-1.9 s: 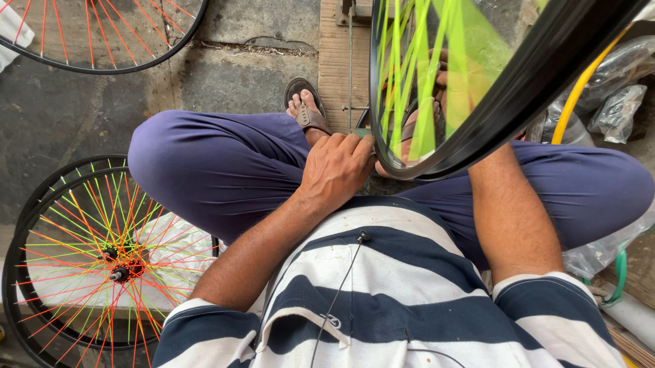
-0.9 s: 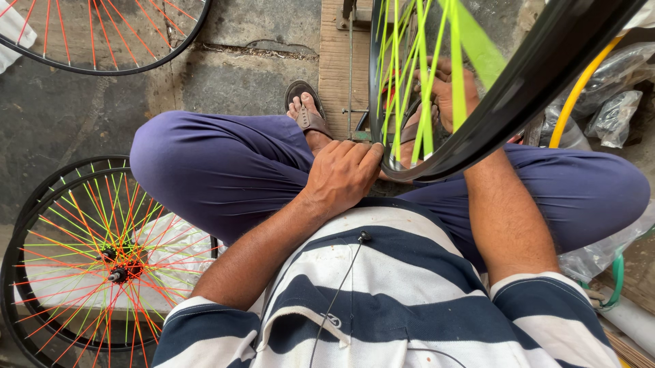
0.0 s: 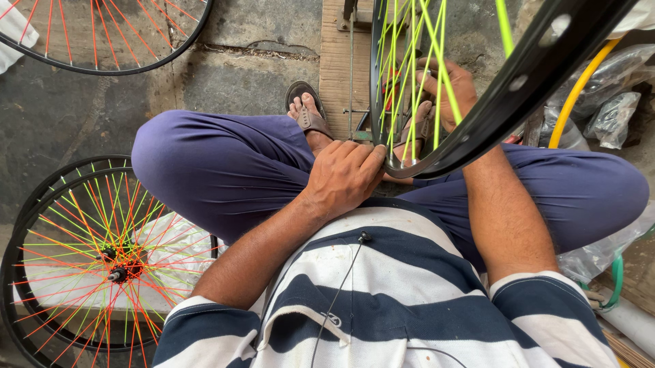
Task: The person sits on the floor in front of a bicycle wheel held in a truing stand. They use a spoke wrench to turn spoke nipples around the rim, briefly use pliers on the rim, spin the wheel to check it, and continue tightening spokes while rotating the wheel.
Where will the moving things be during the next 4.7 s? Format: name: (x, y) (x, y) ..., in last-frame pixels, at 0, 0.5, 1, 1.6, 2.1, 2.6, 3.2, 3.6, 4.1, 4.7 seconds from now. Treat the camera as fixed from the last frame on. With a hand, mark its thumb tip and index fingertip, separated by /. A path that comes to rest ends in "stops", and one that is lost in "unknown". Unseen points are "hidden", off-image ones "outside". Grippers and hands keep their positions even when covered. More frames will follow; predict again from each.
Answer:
black bicycle wheel with neon green spokes: (469, 56) (451, 27) (467, 17) (463, 22) (456, 22) (460, 22) (470, 34) (477, 44) (465, 46) (475, 41)
left hand: (384, 168)/(384, 146) (384, 75)/(378, 62) (392, 85)/(389, 76) (386, 81)/(385, 72) (389, 84)/(386, 76) (390, 88)/(388, 79) (382, 86)/(377, 73) (450, 168)/(434, 130) (375, 164)/(375, 144) (378, 164)/(379, 144)
right hand: (418, 77)/(418, 66) (401, 103)/(395, 83) (394, 116)/(392, 95) (387, 114)/(380, 90) (395, 97)/(396, 80) (388, 104)/(383, 93) (379, 105)/(384, 88) (398, 75)/(405, 58) (412, 69)/(421, 53) (408, 64)/(422, 42)

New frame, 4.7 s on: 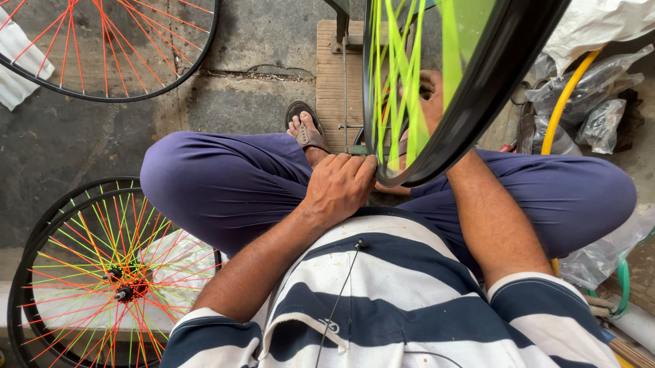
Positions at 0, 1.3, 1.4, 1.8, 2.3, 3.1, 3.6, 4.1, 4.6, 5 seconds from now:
black bicycle wheel with neon green spokes: (440, 61) outside outside outside outside outside outside outside outside (420, 16)
left hand: (374, 177)/(374, 157) (358, 174)/(366, 154) (355, 169)/(359, 155) (345, 111)/(343, 99) (345, 110)/(345, 101) (341, 108)/(338, 102) (344, 91)/(327, 90) outside (344, 107)/(338, 104) (340, 111)/(334, 107)
right hand: (399, 84)/(411, 64) (386, 107)/(393, 96) (382, 107)/(388, 98) outside unknown

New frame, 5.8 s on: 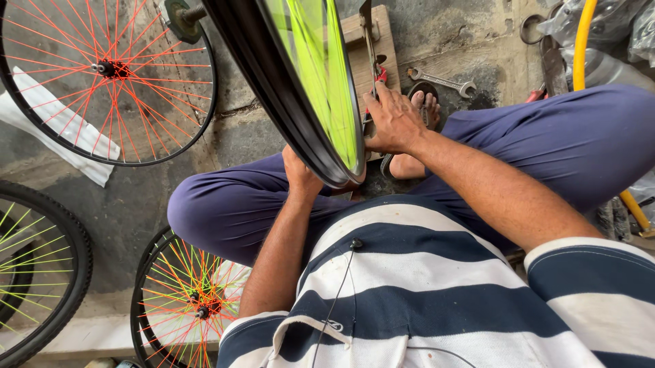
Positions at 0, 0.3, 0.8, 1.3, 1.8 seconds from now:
black bicycle wheel with neon green spokes: (297, 66) (298, 84) (287, 55) outside outside
left hand: (320, 140)/(318, 134) (305, 139)/(302, 129) (355, 168)/(234, 116) (346, 125)/(275, 100) (351, 123)/(275, 95)
right hand: (359, 141)/(368, 92) (357, 141)/(367, 93) (360, 139)/(367, 93) (453, 32)/(439, 5) outside

